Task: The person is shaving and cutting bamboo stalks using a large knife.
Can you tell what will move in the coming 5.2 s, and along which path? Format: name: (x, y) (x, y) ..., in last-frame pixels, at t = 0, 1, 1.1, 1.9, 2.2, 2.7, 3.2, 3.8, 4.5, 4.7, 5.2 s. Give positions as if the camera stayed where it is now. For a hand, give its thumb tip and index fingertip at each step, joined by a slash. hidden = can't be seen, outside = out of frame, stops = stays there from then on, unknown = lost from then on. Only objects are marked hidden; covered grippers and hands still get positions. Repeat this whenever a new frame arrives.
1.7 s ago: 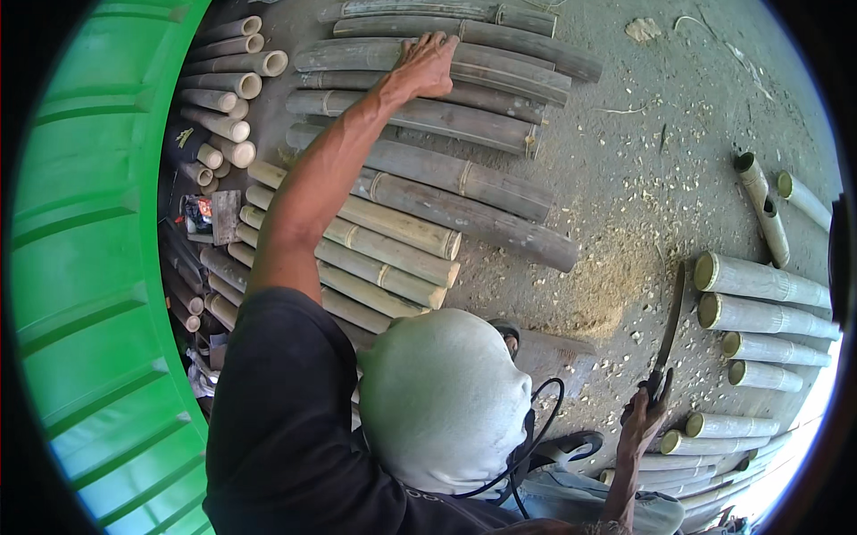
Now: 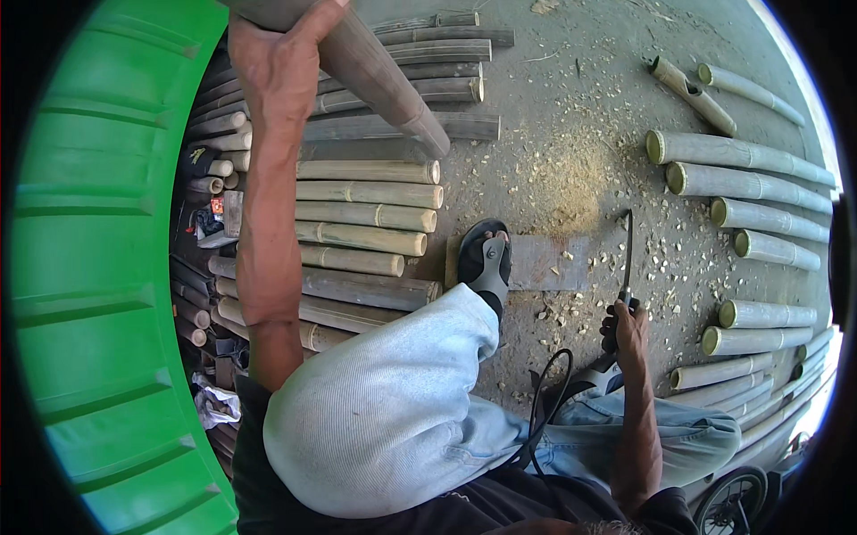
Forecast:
brown bamboo stalk: (359, 64) (439, 146) (433, 147) (449, 171) (461, 177) (467, 186) (468, 194) (487, 208) (458, 153) (457, 149) (474, 194)
large knife with black handle: (628, 270) (487, 141) (500, 141) (531, 166) (565, 176) (560, 189) (537, 183) (563, 174) (594, 192) (567, 174) (524, 145)
left hand: (297, 26)/outside (268, 134)/(278, 102) (261, 133)/(273, 107) (279, 163)/(282, 133) (289, 182)/(287, 139) (292, 220)/(279, 146) (296, 256)/(278, 167) (326, 296)/(289, 203) (298, 116)/(301, 101) (300, 128)/(298, 87) (356, 252)/(322, 168)
right hand: (622, 298)/(619, 310) (528, 210)/(541, 205) (528, 210)/(540, 206) (557, 226)/(566, 230) (566, 214)/(572, 215) (562, 225)/(568, 230) (563, 231)/(566, 233) (577, 231)/(580, 234) (589, 249)/(597, 256) (575, 235)/(584, 237) (553, 228)/(563, 223)

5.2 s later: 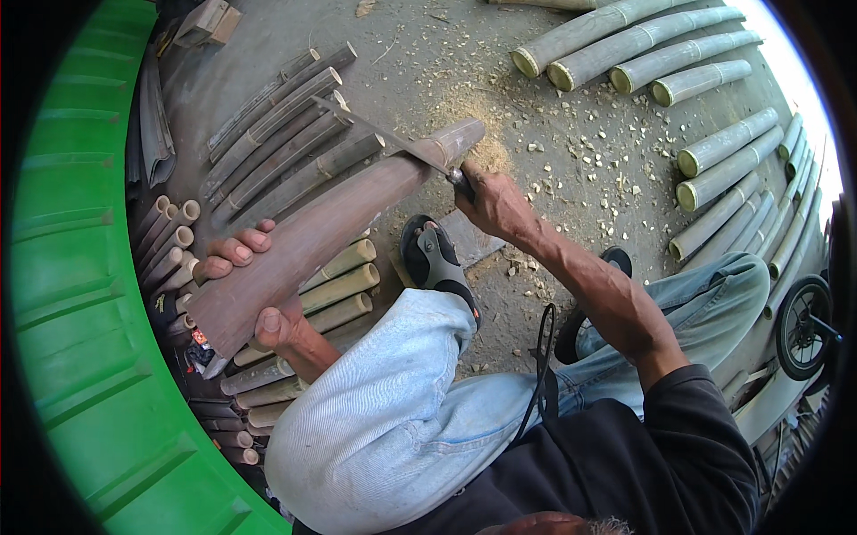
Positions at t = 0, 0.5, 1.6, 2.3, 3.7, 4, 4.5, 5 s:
brown bamboo stalk: (341, 214) (338, 212) (332, 209) (334, 198) (341, 213) (344, 208) (348, 214) (363, 212)
large knife with black handle: (394, 139) (395, 146) (426, 140) (460, 146) (397, 149) (413, 143) (409, 152) (426, 146)
left hand: (275, 316)/(220, 266) (263, 304)/(212, 253) (254, 282)/(216, 244) (218, 266)/(205, 244) (247, 284)/(216, 247) (247, 287)/(217, 243) (261, 309)/(218, 256) (267, 313)/(219, 259)
right hand: (462, 192)/(469, 183) (465, 196)/(475, 190) (470, 184)/(479, 178) (479, 189)/(489, 184) (471, 194)/(480, 184) (470, 195)/(480, 187) (477, 195)/(483, 189) (484, 195)/(490, 185)

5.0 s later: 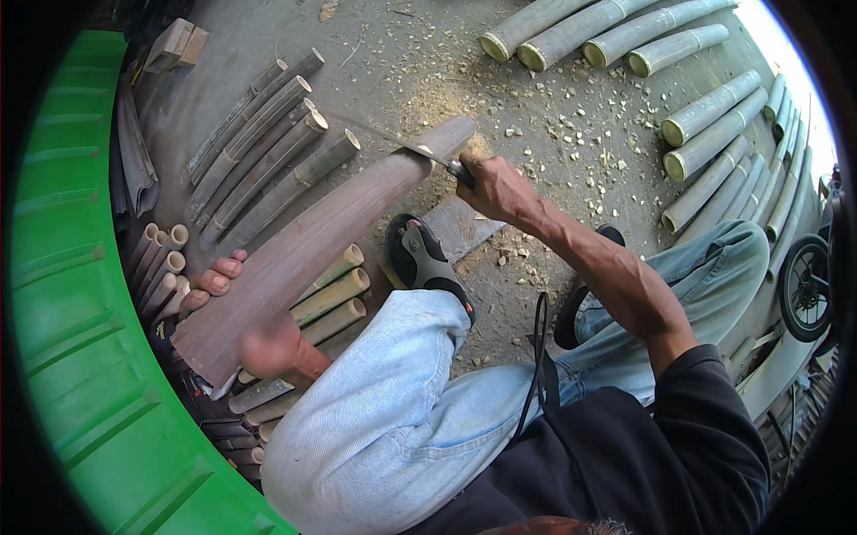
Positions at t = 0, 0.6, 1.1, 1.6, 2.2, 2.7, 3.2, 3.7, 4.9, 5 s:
brown bamboo stalk: (335, 221) (336, 228) (346, 228) (350, 232) (343, 231) (307, 208) (313, 212) (316, 215) (305, 206) (294, 200)
large knife with black handle: (399, 142) (375, 161) (420, 141) (431, 131) (440, 131) (371, 155) (393, 142) (419, 134) (408, 126) (414, 120)
left hand: (252, 335)/(199, 288) (262, 348)/(201, 300) (284, 354)/(216, 311) (308, 370)/(232, 330) (300, 360)/(227, 299) (216, 288)/(196, 247) (233, 298)/(203, 263) (232, 294)/(206, 261) (210, 263)/(209, 237) (233, 232)/(221, 219)
right hand: (465, 185)/(470, 173) (465, 190)/(469, 179) (480, 174)/(485, 167) (490, 168)/(492, 160) (502, 158)/(503, 152) (447, 199)/(458, 191) (443, 196)/(451, 181) (451, 184)/(461, 176) (452, 178)/(461, 172) (463, 179)/(473, 171)

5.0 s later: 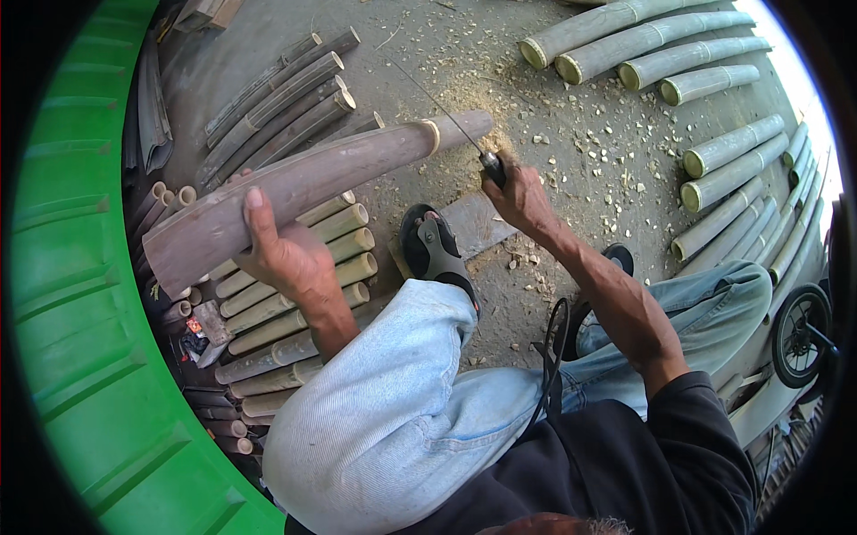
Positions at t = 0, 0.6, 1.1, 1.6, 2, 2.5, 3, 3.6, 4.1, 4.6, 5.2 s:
brown bamboo stalk: (321, 174) (304, 196) (321, 200) (333, 177) (330, 173) (335, 169) (325, 172) (327, 174) (327, 171) (325, 175) (331, 194)
large knife with black handle: (447, 115) (513, 190) (512, 170) (480, 158) (491, 142) (502, 186) (488, 178) (486, 173) (483, 155) (481, 139) (483, 142)
left hand: (255, 196)/(241, 182) (224, 188)/(229, 188) (249, 179)/(254, 183) (290, 146)/(286, 155) (293, 142)/(284, 150) (300, 137)/(291, 140) (295, 146)/(279, 151) (296, 145)/(279, 151) (297, 145)/(283, 148) (289, 156)/(287, 152) (284, 164)/(285, 166)
right hand: (487, 180)/(498, 173) (537, 248)/(549, 245) (537, 229)/(547, 224) (518, 217)/(528, 212) (515, 215)/(526, 210) (528, 232)/(538, 229) (520, 235)/(531, 230) (519, 229)/(533, 226) (520, 224)/(531, 219) (513, 217)/(525, 212) (512, 216)/(525, 211)

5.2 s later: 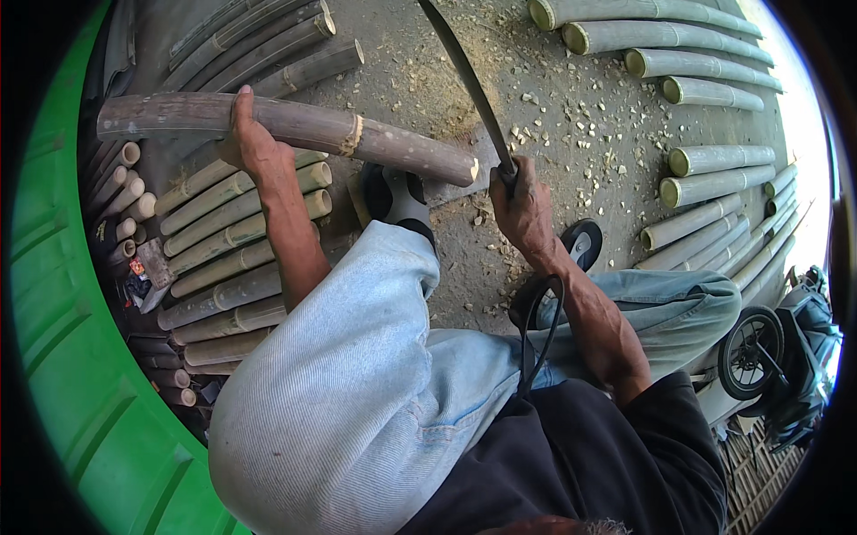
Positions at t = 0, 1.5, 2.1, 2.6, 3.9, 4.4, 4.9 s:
large knife with black handle: (475, 88) (475, 144) (464, 132) (471, 124) (485, 87) (459, 122) (468, 129)
right hand: (493, 173)/(508, 170) (499, 188)/(509, 186) (493, 189)/(506, 188) (501, 193)/(512, 191) (491, 171)/(507, 167) (490, 186)/(502, 184) (493, 193)/(507, 193)

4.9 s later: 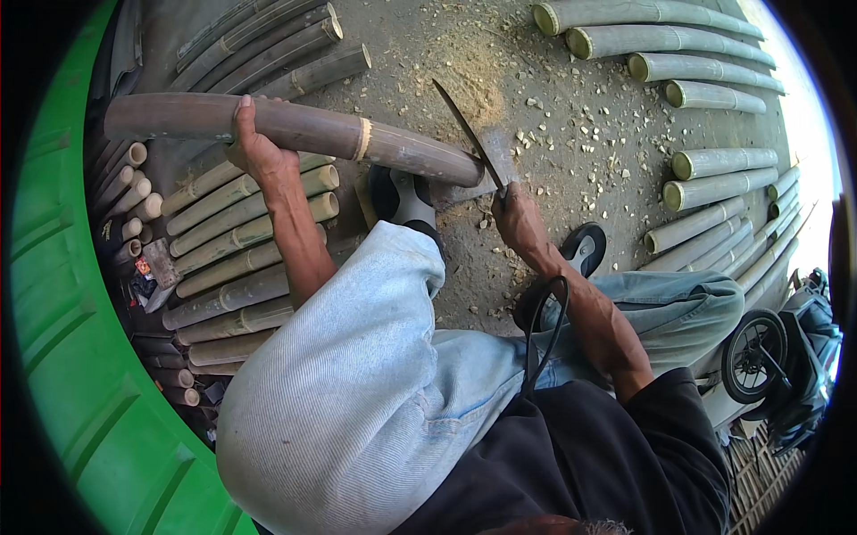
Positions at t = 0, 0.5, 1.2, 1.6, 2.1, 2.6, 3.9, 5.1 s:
large knife with black handle: (471, 135) (462, 123) (472, 137) (471, 136) (471, 142) (465, 113) (484, 145) (482, 93)
left hand: (247, 101)/(250, 98) (241, 99)/(239, 109) (252, 93)/(250, 102) (247, 95)/(246, 99) (233, 105)/(234, 108) (246, 103)/(249, 98) (249, 90)/(244, 93) (225, 106)/(227, 109)
right hand: (496, 197)/(510, 198) (490, 196)/(504, 194) (500, 196)/(513, 196) (497, 199)/(511, 198) (498, 199)/(510, 199) (492, 185)/(505, 183) (506, 202)/(517, 203) (494, 179)/(506, 174)

